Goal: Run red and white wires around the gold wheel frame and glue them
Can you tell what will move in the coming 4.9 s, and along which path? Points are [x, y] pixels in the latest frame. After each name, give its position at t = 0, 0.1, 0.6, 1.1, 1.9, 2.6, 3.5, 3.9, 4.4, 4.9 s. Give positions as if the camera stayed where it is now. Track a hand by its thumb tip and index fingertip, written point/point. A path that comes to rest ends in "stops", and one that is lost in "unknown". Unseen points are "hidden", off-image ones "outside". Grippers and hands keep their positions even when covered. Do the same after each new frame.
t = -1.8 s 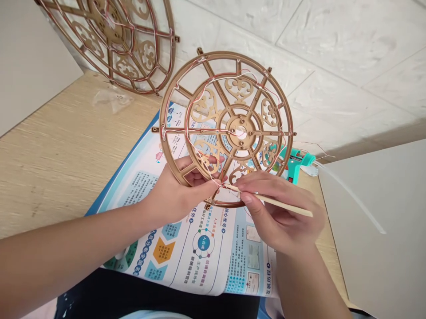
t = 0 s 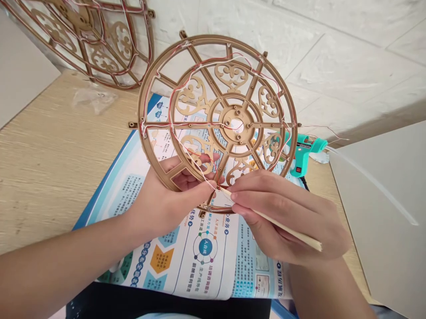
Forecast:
gold wheel frame with red and white wires: [221, 124] [222, 124] [222, 122] [224, 122] [224, 126] [218, 130] [219, 131] [219, 131] [232, 148] [227, 163]
thin wooden stick: [270, 219] [271, 219] [275, 217] [275, 220] [277, 217] [269, 214] [269, 203] [266, 200] [258, 199] [247, 191]
left hand: [219, 184]/[215, 176] [219, 185]/[216, 176] [216, 190]/[215, 166] [218, 190]/[215, 166] [218, 182]/[212, 175] [214, 180]/[205, 184] [217, 183]/[209, 180] [218, 185]/[213, 181] [222, 189]/[223, 185] [219, 181]/[217, 189]
right hand: [241, 204]/[231, 210] [242, 204]/[232, 211] [236, 205]/[236, 210] [236, 205]/[235, 210] [238, 203]/[238, 205] [233, 202]/[232, 203] [236, 200]/[232, 206] [233, 199]/[231, 206] [229, 198]/[225, 205] [224, 192]/[220, 197]

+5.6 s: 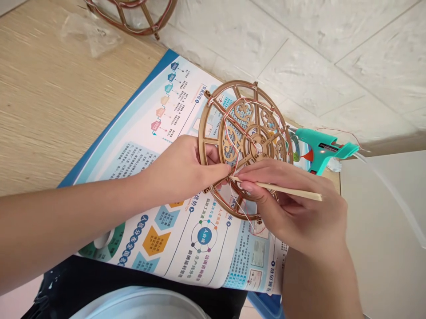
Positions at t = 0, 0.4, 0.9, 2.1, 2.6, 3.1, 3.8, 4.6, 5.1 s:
gold wheel frame with red and white wires: [247, 148] [246, 147] [245, 147] [252, 148] [250, 149] [248, 148] [247, 148] [269, 152] [268, 152]
thin wooden stick: [276, 188] [272, 184] [268, 182] [272, 177] [270, 178] [267, 179] [261, 173] [270, 175] [275, 178]
left hand: [233, 171]/[222, 180] [228, 172]/[218, 180] [225, 170]/[217, 181] [227, 173]/[223, 181] [228, 171]/[224, 180] [227, 170]/[224, 179] [225, 173]/[222, 180] [235, 173]/[233, 177] [234, 172]/[231, 179]
right hand: [244, 185]/[240, 188] [240, 184]/[234, 187] [237, 181]/[233, 186] [243, 177]/[241, 185] [240, 179]/[237, 186] [238, 180]/[234, 184] [234, 175]/[231, 183] [248, 176]/[243, 188] [255, 177]/[247, 189]

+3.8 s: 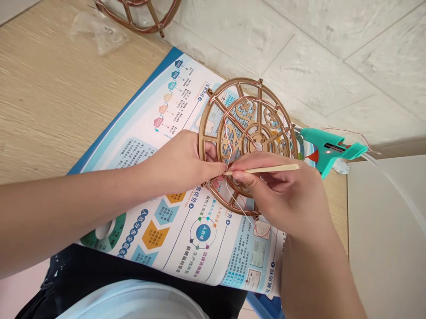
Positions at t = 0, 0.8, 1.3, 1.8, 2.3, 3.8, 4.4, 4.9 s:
gold wheel frame with red and white wires: [248, 145] [270, 150] [270, 150] [268, 150] [266, 148] [254, 148] stops
thin wooden stick: [262, 170] [270, 173] [275, 176] [275, 180] [278, 181] [263, 174] [278, 176] [267, 172]
left hand: [225, 170]/[222, 177] [235, 171]/[233, 174] [234, 170]/[231, 176] [234, 166]/[229, 175] [233, 170]/[227, 174] [224, 167]/[223, 180] [227, 170]/[225, 178] [226, 163]/[222, 179]
right hand: [234, 172]/[231, 180] [248, 173]/[243, 185] [255, 174]/[246, 186] [252, 176]/[246, 187] [250, 178]/[244, 187] [234, 173]/[232, 181] [246, 175]/[244, 181] [236, 171]/[234, 176]

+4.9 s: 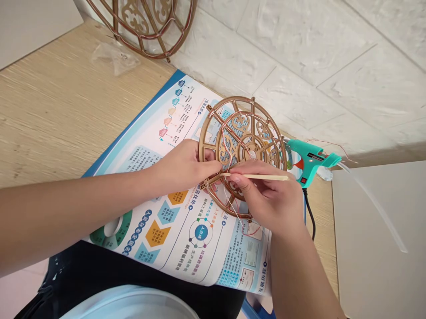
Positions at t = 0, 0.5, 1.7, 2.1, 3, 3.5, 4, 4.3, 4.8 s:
thin wooden stick: [255, 176] [252, 176] [258, 182] [257, 183] [257, 181] [256, 181] [254, 179] [255, 177] [265, 180]
right hand: [230, 175]/[229, 179] [227, 175]/[226, 181] [233, 182]/[230, 188] [234, 182]/[230, 186] [233, 182]/[229, 185] [231, 181]/[230, 185] [231, 183]/[229, 186] [231, 181]/[231, 185] [242, 180]/[238, 184]

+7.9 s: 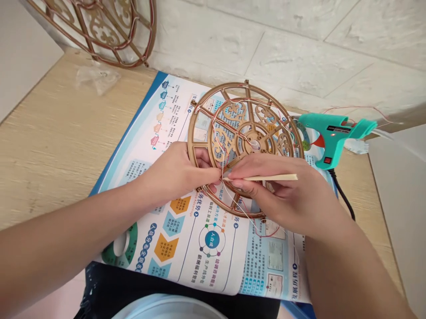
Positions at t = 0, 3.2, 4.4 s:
gold wheel frame with red and white wires: [246, 148] [255, 144] [249, 143]
thin wooden stick: [261, 178] [285, 195] hidden
left hand: [220, 177]/[223, 180] [223, 176]/[216, 180] [223, 177]/[209, 182]
right hand: [237, 183]/[230, 190] [253, 181]/[251, 192] unknown

